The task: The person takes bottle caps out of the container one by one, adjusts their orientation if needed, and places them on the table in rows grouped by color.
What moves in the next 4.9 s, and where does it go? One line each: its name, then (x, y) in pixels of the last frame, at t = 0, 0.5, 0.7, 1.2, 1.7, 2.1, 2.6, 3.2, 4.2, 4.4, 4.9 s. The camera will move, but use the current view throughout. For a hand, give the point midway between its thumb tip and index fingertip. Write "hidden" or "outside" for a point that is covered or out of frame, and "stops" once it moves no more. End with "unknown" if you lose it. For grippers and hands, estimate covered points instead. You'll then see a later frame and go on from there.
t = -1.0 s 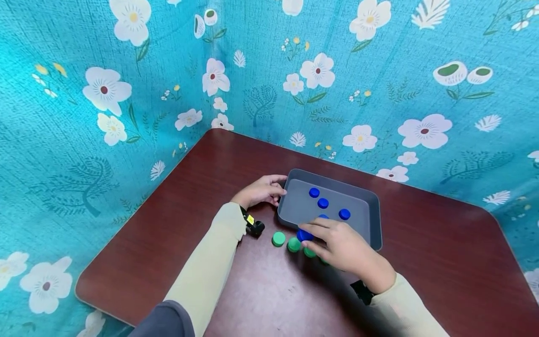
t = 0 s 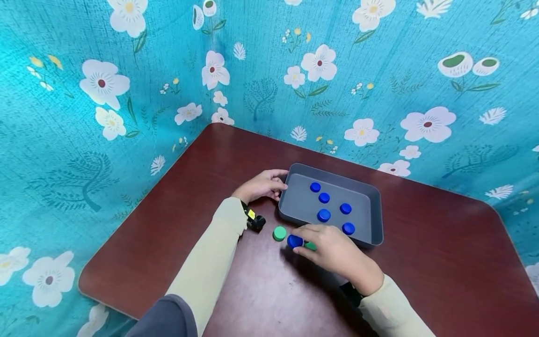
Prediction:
blue bottle cap: (295, 242) (290, 246) (288, 248) (282, 254) (276, 256) (277, 255) (275, 257) stops
right hand: (295, 245) (291, 250) (289, 251) (282, 255) (279, 257) (278, 257) (277, 260) (276, 263) (277, 261) (283, 258) (319, 232)

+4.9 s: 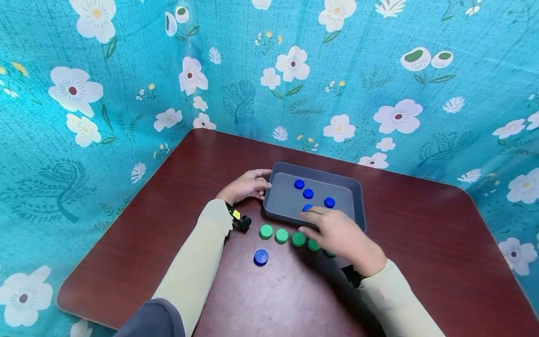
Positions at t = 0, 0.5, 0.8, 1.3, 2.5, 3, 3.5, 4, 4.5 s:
blue bottle cap: (332, 220) (332, 220) (333, 219) (334, 217) (333, 214) (330, 212) (326, 213) (324, 213) (321, 214)
right hand: (303, 225) (328, 214) (333, 213) (335, 221) (333, 213) (329, 212) (326, 213) (323, 213) (320, 214)

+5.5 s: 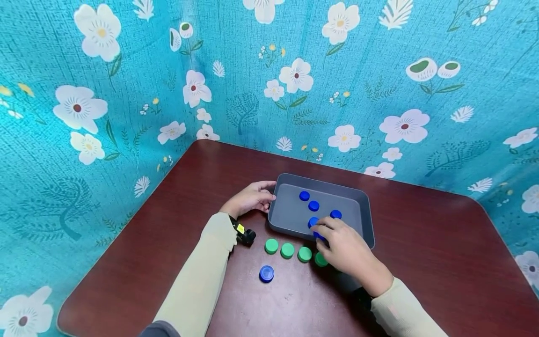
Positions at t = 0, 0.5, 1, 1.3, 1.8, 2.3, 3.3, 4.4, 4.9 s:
blue bottle cap: (319, 235) (308, 241) (300, 250) (297, 255) (295, 259) (291, 266) (285, 273) (284, 277) (284, 278)
right hand: (317, 235) (307, 243) (299, 252) (296, 256) (294, 262) (291, 266) (287, 276) (287, 280) (285, 281)

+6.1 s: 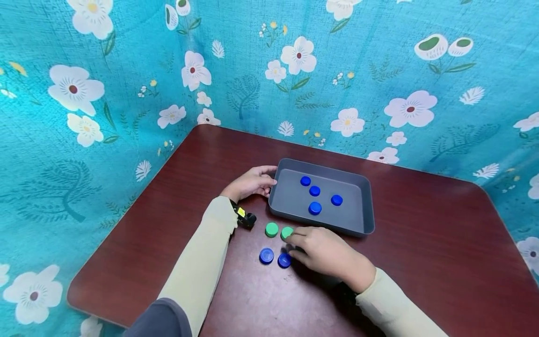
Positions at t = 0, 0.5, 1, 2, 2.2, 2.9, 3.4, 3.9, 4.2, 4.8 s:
right hand: (292, 250) (297, 247) (304, 236) (316, 205) (316, 206) (316, 208) (319, 206) (319, 204) (322, 200) (326, 205)

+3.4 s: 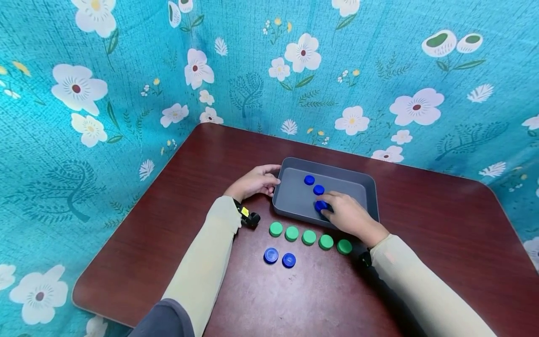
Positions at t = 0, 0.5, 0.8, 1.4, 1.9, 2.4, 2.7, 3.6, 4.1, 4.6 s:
blue bottle cap: (321, 206) (323, 205) (327, 201) (329, 206) (329, 214) (326, 219) (323, 223) (315, 236) (311, 246) (309, 253)
right hand: (323, 205) (324, 203) (326, 199) (330, 205) (330, 213) (327, 219) (323, 224) (315, 239) (311, 248) (310, 254)

